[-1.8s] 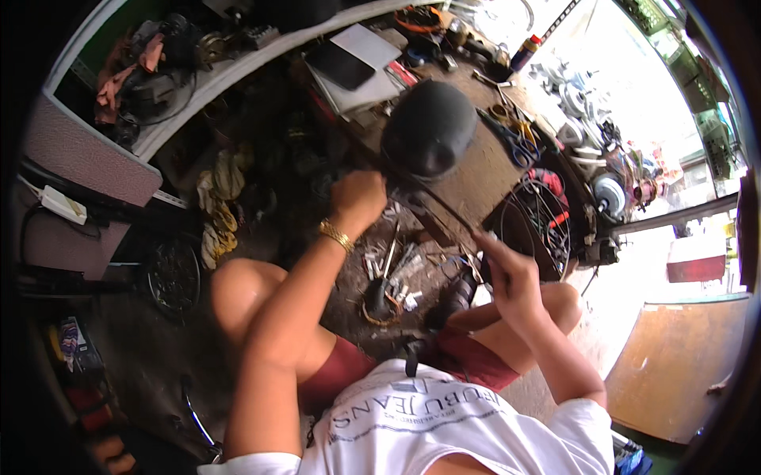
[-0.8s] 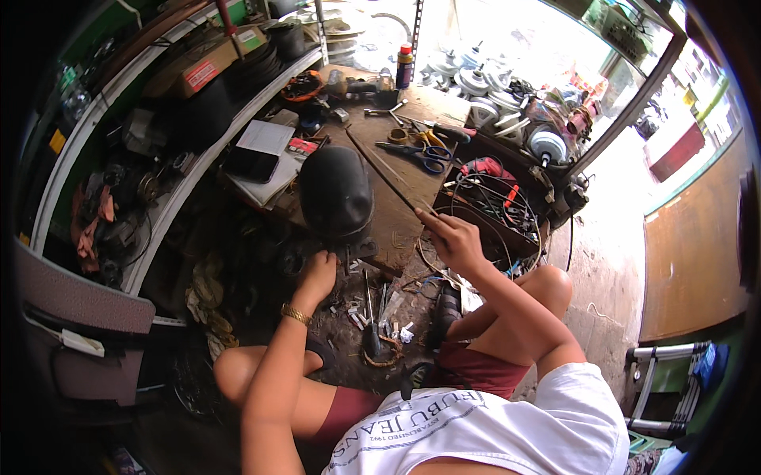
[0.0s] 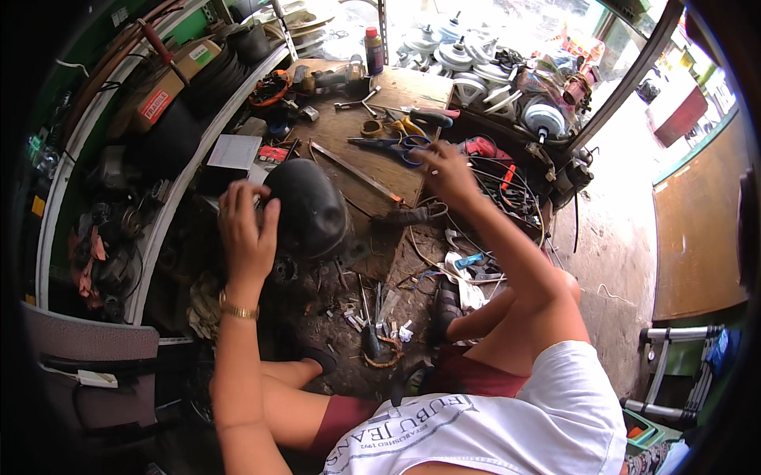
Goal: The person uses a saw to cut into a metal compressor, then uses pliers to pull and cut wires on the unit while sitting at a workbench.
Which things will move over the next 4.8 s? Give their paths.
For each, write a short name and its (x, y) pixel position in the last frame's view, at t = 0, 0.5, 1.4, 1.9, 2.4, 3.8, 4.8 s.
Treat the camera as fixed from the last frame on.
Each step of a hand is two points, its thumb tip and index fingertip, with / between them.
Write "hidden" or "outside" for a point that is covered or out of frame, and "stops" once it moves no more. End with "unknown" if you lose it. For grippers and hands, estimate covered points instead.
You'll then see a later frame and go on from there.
orange and black pliers: (518, 199) (518, 199) (515, 194) (515, 201) (521, 188) (366, 289) (376, 286)
left hand: (282, 200)/(270, 196) (325, 190)/(320, 171) (322, 192)/(314, 175) (320, 191)/(316, 174) (331, 182)/(324, 171) (334, 171)/(323, 161) (334, 171)/(326, 164)
right hand: (425, 174)/(417, 155) (528, 180)/(528, 178) (514, 199)/(511, 196) (524, 201)/(521, 205) (546, 230)/(524, 189) (384, 318)/(374, 300) (384, 299)/(382, 279)

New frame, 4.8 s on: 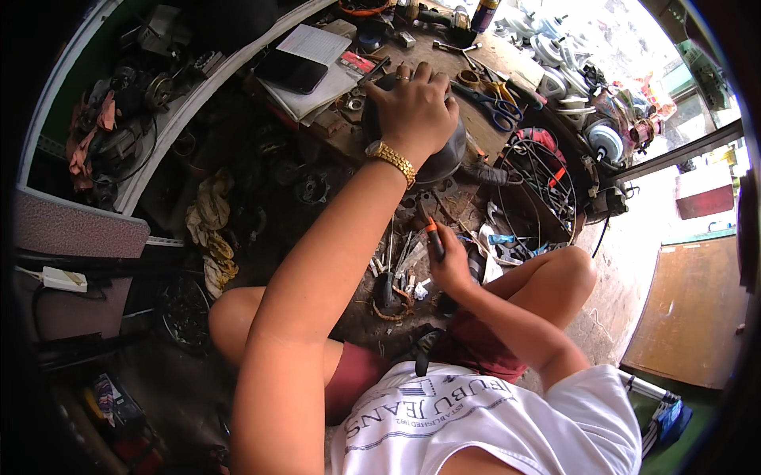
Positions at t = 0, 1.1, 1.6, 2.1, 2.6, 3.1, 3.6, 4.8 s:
orange and black pliers: (432, 232) (426, 244) (421, 229) (427, 231) (417, 238) (420, 233) (440, 268) (399, 264)
left hand: (443, 98)/(434, 88) (440, 95)/(429, 86) (439, 96)/(428, 87) (443, 96)/(431, 86) (438, 93)/(427, 88) (436, 92)/(425, 86) (429, 91)/(419, 79) (349, 204)/(346, 202)
right hand: (429, 248)/(433, 226) (413, 267)/(420, 243) (417, 250)/(423, 221) (419, 248)/(422, 227) (419, 247)/(411, 242) (422, 249)/(415, 241) (437, 286)/(437, 282) (395, 278)/(396, 271)

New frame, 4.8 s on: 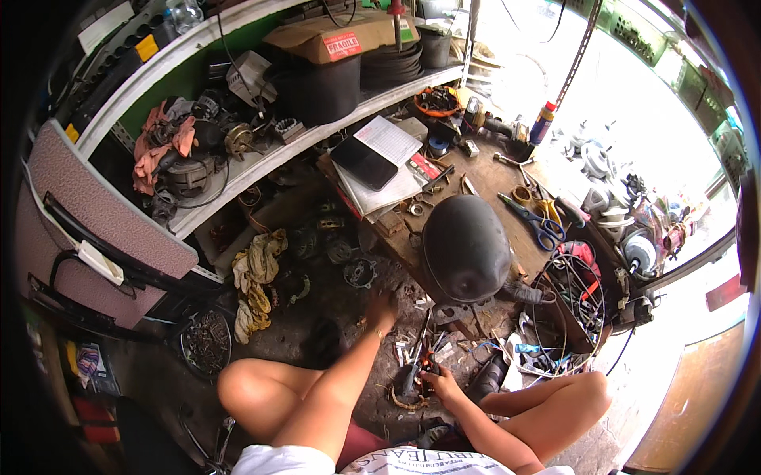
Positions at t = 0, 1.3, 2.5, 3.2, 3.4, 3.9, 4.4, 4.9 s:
hacksaw with dark wrapped handle: (518, 275) (518, 275) (518, 275) (518, 275) (518, 275) (518, 275) (492, 339) (441, 307)
orange and black pliers: (428, 360) (423, 366) (487, 359) (535, 250) (516, 246) (525, 250) (528, 266) (528, 266)
clear plastic container: (360, 237) (361, 265) (367, 300) (373, 298) stops
left hand: (394, 295)/(391, 293) (402, 273)/(400, 266) (410, 307)/(405, 309) (454, 315)/(460, 311) (416, 314)/(426, 313) (400, 292)/(400, 291) (400, 290)/(392, 290) (400, 288)/(391, 291)
right hand: (420, 372)/(423, 366) (415, 378)/(420, 367) (480, 380)/(483, 363) (528, 265)/(540, 246) (514, 263)/(525, 245) (519, 263)/(522, 255) (532, 349)/(519, 348) (469, 345)/(477, 346)

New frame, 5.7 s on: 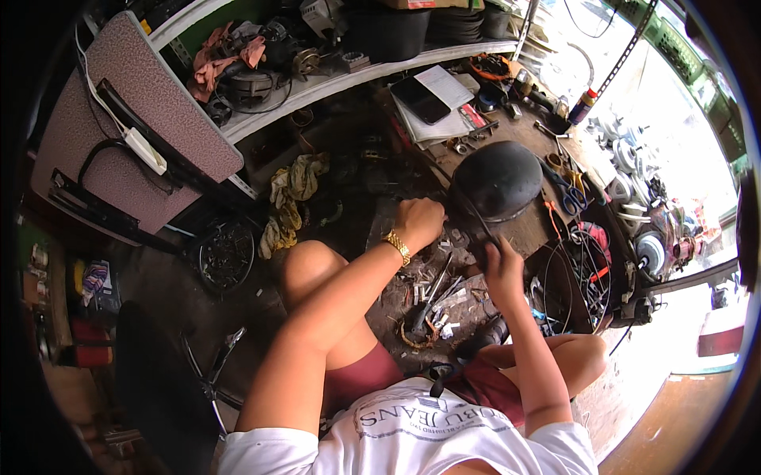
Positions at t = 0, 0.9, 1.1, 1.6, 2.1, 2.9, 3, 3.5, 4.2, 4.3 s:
hacksaw with dark wrapped handle: (466, 204) (481, 234) (454, 186) (453, 183) (464, 223) (449, 195) (472, 236) (481, 255) (470, 240) (480, 254)
right hand: (488, 249)/(488, 249) (499, 271)/(498, 269) (478, 241)/(479, 240) (476, 238)/(478, 234) (482, 262)/(482, 260) (477, 240)/(479, 239) (491, 274)/(489, 269) (498, 292)/(497, 289) (494, 279)/(490, 273) (502, 296)/(498, 288)

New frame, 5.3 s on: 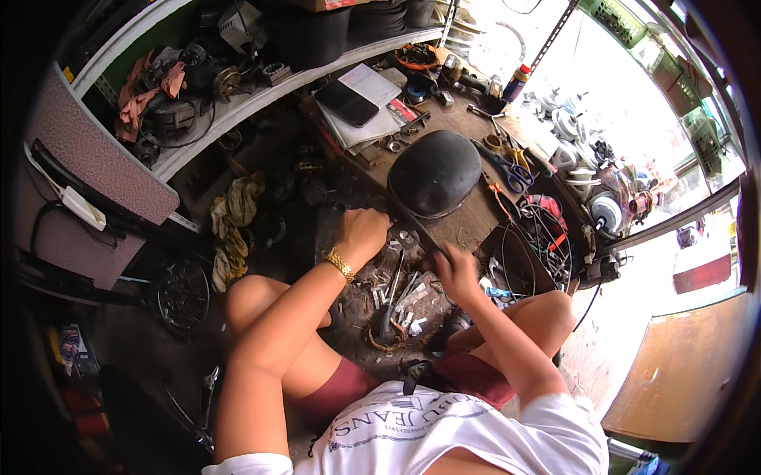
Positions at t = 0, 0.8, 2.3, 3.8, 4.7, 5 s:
hacksaw with dark wrapped handle: (408, 216) (426, 243) (506, 144) (484, 146) stops
orange and black pliers: (499, 197) (499, 197) (499, 197) (462, 267) (455, 263) (445, 263)
left hand: (390, 224)/(377, 228) (386, 226)/(375, 231) (395, 243)/(391, 241) (494, 184)/(491, 173) (470, 201)/(477, 176) (470, 196)/(478, 173)
right hand: (435, 257)/(435, 257) (454, 281)/(453, 282) (516, 185)/(521, 183) (475, 283)/(460, 257) (458, 278)/(456, 272) (444, 275)/(447, 268)

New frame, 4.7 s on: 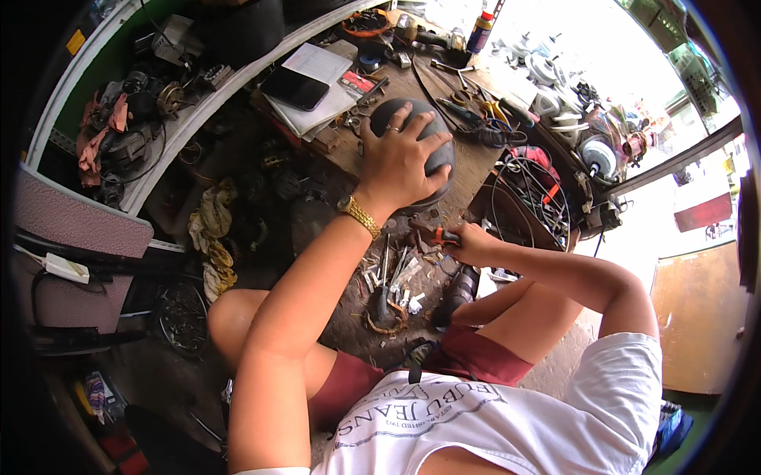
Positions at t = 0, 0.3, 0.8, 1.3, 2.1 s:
orange and black pliers: (441, 235) (431, 235) (418, 234) (431, 227) (410, 248)
left hand: (443, 168)/(446, 139) (442, 163)/(448, 136) (433, 164)/(440, 134) (437, 168)/(443, 139) (426, 176)/(440, 150)
right hand: (447, 251)/(446, 244) (432, 250)/(435, 241) (418, 255)/(415, 244) (433, 246)/(444, 239) (404, 262)/(408, 255)

